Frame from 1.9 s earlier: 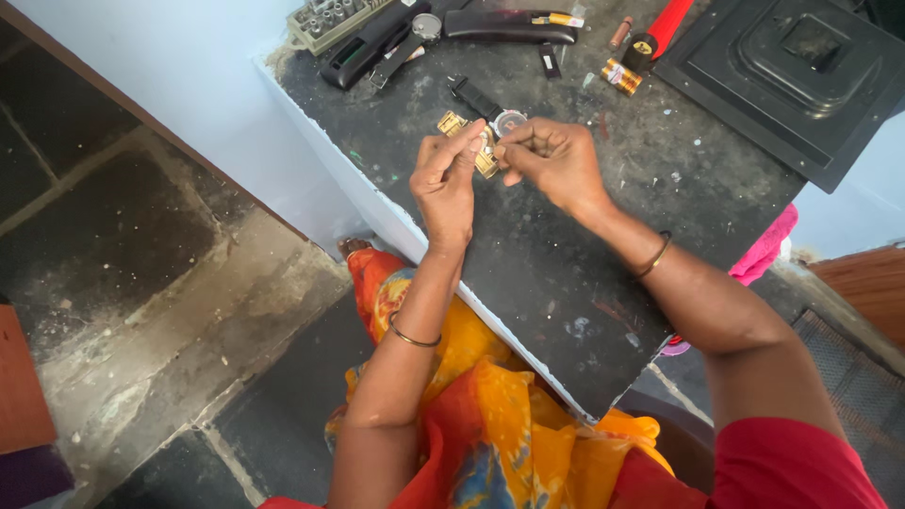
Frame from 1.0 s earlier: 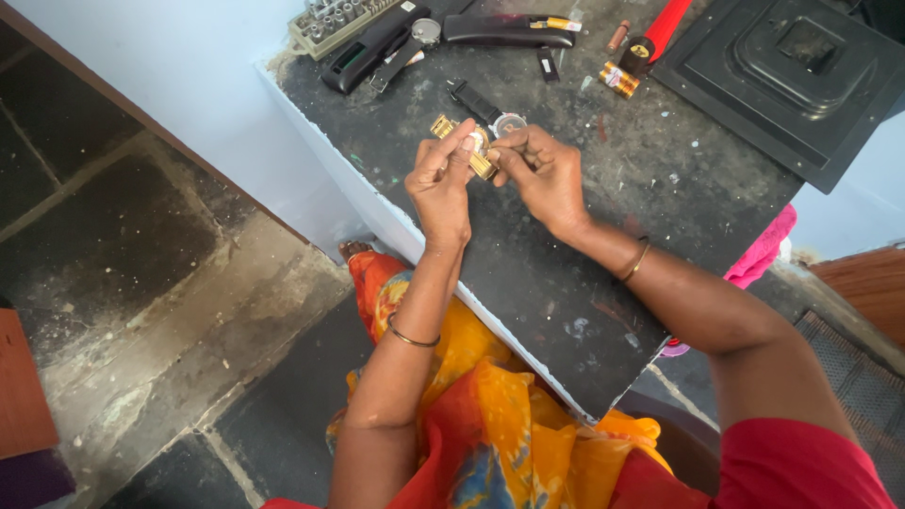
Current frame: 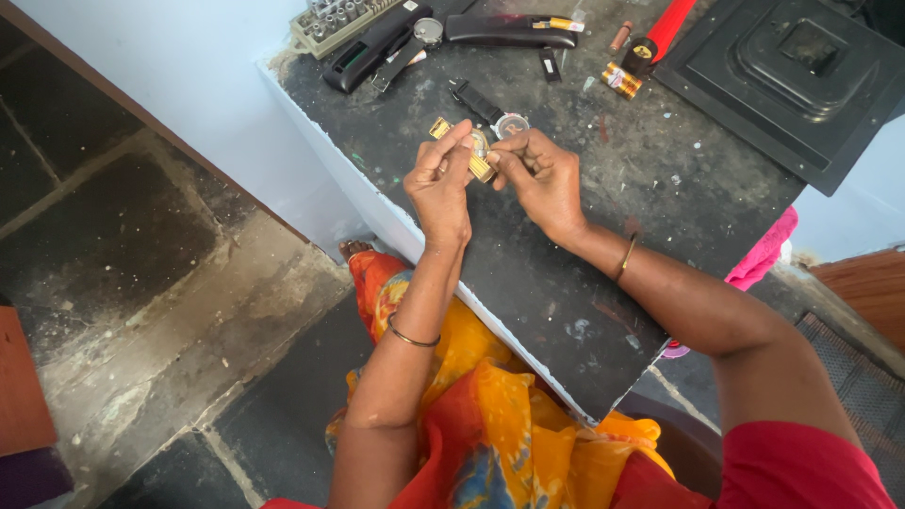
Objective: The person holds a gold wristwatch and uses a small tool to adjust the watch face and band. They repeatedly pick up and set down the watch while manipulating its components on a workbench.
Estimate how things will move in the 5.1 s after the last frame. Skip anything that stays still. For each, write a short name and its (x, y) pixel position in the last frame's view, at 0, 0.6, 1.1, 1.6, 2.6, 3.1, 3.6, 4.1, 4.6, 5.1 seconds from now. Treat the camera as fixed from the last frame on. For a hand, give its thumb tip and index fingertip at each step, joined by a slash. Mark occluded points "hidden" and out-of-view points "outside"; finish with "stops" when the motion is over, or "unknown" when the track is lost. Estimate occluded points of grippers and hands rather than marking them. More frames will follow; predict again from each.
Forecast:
left hand: (468, 142)/(465, 125) (471, 146)/(463, 126) (470, 146)/(463, 127) (470, 147)/(468, 136) (464, 146)/(448, 150) (470, 148)/(456, 149) (468, 146)/(450, 149) (469, 146)/(440, 151) (468, 146)/(436, 144) (460, 150)/(432, 152)

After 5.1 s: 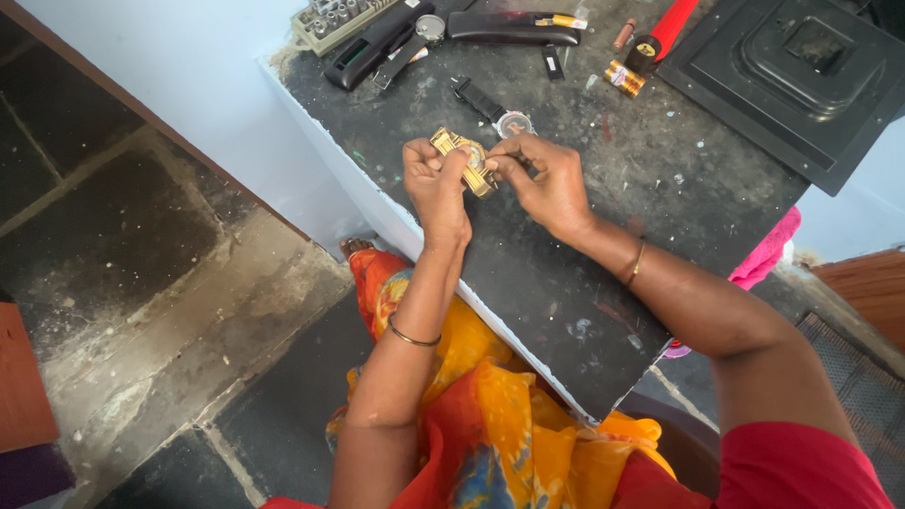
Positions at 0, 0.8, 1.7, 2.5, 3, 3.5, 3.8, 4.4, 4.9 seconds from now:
gold wristwatch: (468, 160) (472, 149) (480, 145) (480, 151) (484, 159) (484, 158) (484, 157) (495, 140) (493, 146)
small thin metal tool: (486, 157) (492, 150) (503, 135) (497, 147) hidden hidden hidden hidden hidden
left hand: (463, 148)/(434, 150) (471, 145)/(441, 155) (478, 146)/(474, 134) (481, 148)/(449, 148) (484, 152)/(447, 145) (475, 148)/(442, 146) (479, 147)/(447, 146) (498, 154)/(491, 140) (493, 154)/(493, 141)
right hand: (492, 161)/(495, 154) (500, 151)/(502, 146) (519, 132)/(509, 128) (499, 152)/(504, 152) (499, 153)/(504, 151) (499, 152)/(499, 155) (495, 165)/(497, 163) (508, 145)/(503, 139) (506, 149)/(500, 145)

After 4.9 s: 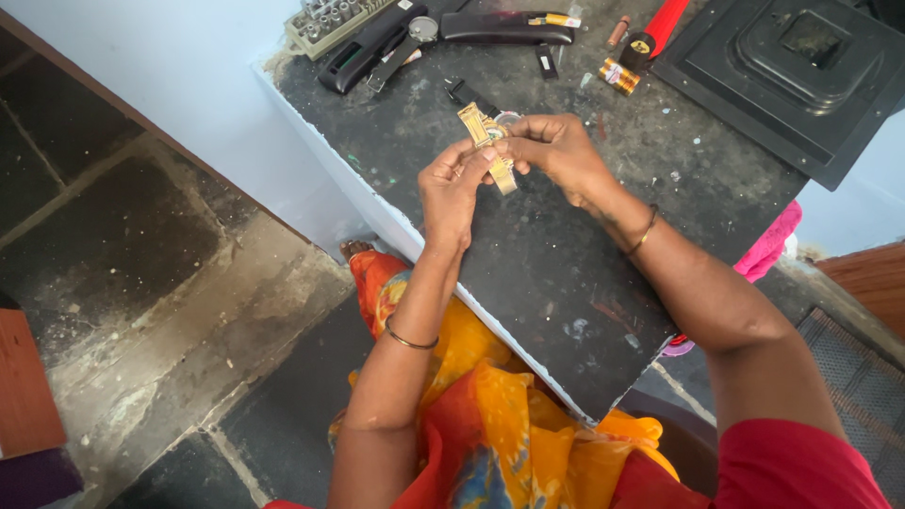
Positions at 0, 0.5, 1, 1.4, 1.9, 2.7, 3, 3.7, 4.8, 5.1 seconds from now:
gold wristwatch: (489, 144) (486, 144) (485, 144) (486, 143) (484, 142) (478, 138) (477, 140) (482, 141) (496, 112) (494, 112)
small thin metal tool: hidden (514, 128) (507, 138) (504, 139) (504, 138) (499, 136) (499, 137) (502, 132) (516, 111) (516, 111)
left hand: (489, 152)/(490, 138) (484, 150)/(483, 139) (482, 149)/(482, 142) (484, 150)/(484, 142) (486, 150)/(483, 140) (479, 148)/(479, 140) (479, 147)/(479, 140) (480, 149)/(482, 143) (496, 120)/(497, 110) (496, 120)/(498, 109)
right hand: (502, 147)/(496, 143) (525, 127)/(519, 106) (515, 142)/(508, 137) (513, 144)/(508, 133) (511, 144)/(508, 136) (507, 138)/(506, 131) (506, 138)/(507, 133) (507, 134)/(508, 128) (521, 116)/(516, 112) (521, 117)/(518, 111)

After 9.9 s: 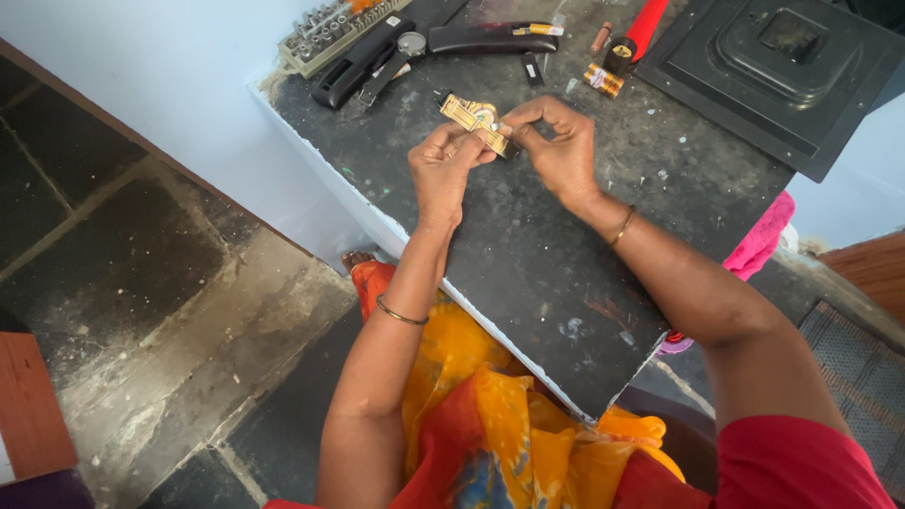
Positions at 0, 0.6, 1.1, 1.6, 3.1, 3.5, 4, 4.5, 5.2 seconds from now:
left hand: (481, 131)/(481, 120) (479, 132)/(480, 122) (477, 133)/(477, 125) (476, 134)/(477, 134) (480, 140)/(482, 144) (477, 134)/(481, 130) stops

